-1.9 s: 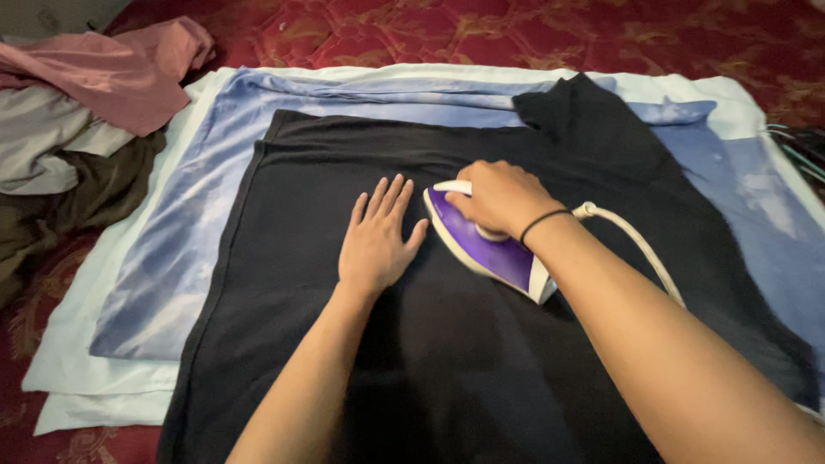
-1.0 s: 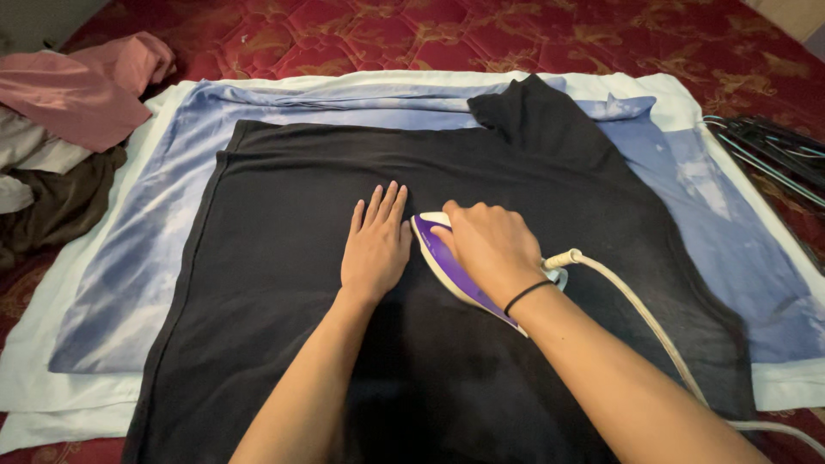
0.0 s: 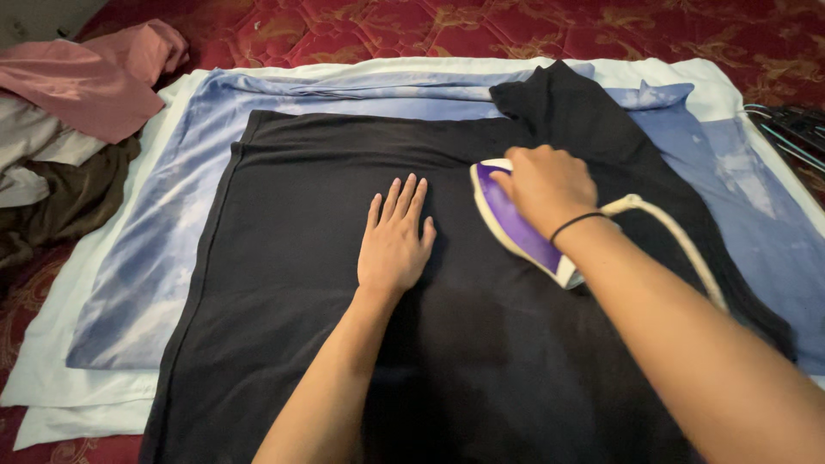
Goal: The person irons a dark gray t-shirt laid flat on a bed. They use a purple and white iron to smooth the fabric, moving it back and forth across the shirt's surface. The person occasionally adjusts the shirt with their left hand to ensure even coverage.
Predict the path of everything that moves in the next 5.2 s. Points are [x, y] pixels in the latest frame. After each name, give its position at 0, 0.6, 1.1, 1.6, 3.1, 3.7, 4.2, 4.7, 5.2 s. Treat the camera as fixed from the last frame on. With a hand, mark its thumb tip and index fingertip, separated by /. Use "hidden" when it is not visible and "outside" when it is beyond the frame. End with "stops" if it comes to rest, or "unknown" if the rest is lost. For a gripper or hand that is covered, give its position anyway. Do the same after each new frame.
purple and white iron: [527, 224] [557, 237] [592, 290] [646, 309] [573, 231] [593, 255] [603, 270] [580, 230] [614, 230]
left hand: [430, 220]/[420, 179] [433, 219]/[423, 179] [490, 250]/[491, 209] [508, 242]/[502, 203] [519, 237]/[497, 195] [515, 237]/[498, 186] [521, 236]/[505, 193] stops
right hand: [493, 176]/[515, 172] [515, 189]/[528, 189] [532, 248]/[549, 241] [580, 273]/[590, 259] [532, 187]/[561, 180] [541, 215]/[564, 215] [553, 227]/[583, 216] [541, 189]/[573, 182] [569, 191]/[601, 180]

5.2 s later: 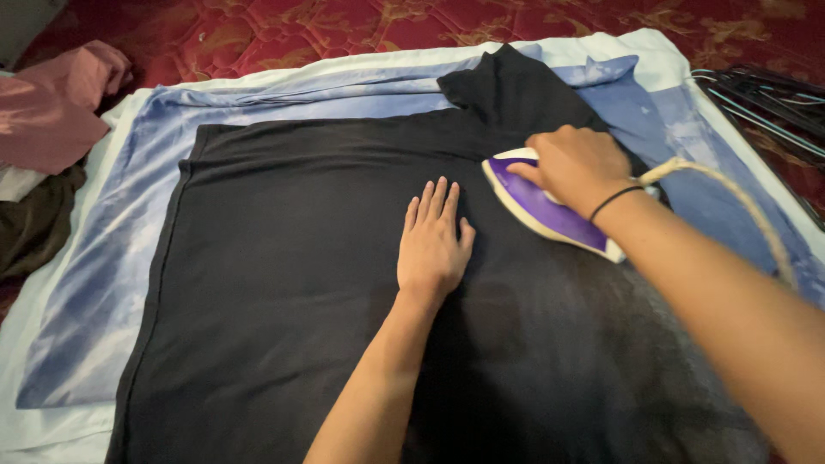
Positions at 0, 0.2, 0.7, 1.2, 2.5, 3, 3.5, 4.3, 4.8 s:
purple and white iron: [557, 206] [587, 205] [609, 228] [657, 264] [628, 217] [667, 262] [651, 242] [650, 222] [677, 247]
left hand: [465, 222]/[449, 183] [465, 221]/[449, 184] [471, 222]/[457, 185] [532, 221]/[531, 183] [550, 208]/[536, 168] [553, 207]/[549, 174] [561, 211]/[558, 175] stops
right hand: [511, 172]/[541, 159] [540, 169]/[571, 158] [554, 197]/[580, 203] [596, 227]/[624, 220] [583, 176]/[609, 171] [608, 222]/[639, 220] [608, 199]/[648, 196] [608, 175]/[639, 174] [615, 211]/[646, 215]

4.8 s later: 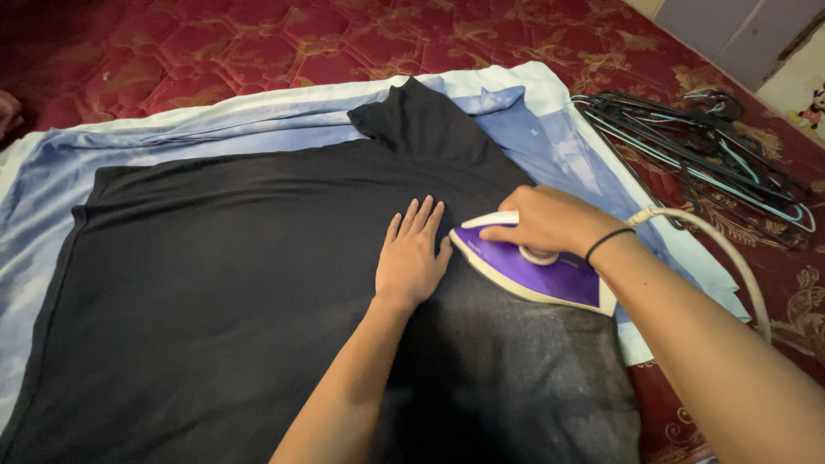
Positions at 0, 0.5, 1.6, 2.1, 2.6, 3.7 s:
purple and white iron: [538, 264] [520, 263] [535, 234] [498, 241] [442, 242] [410, 227]
left hand: [447, 240]/[436, 202] [445, 241]/[435, 202] [425, 248]/[419, 206] [319, 258]/[313, 213] [252, 268]/[243, 222] [240, 268]/[226, 222]
right hand: [484, 236]/[514, 237] [478, 228]/[511, 218] [487, 206]/[514, 209] [445, 218]/[476, 223] [389, 221]/[421, 227] [360, 208]/[390, 212]

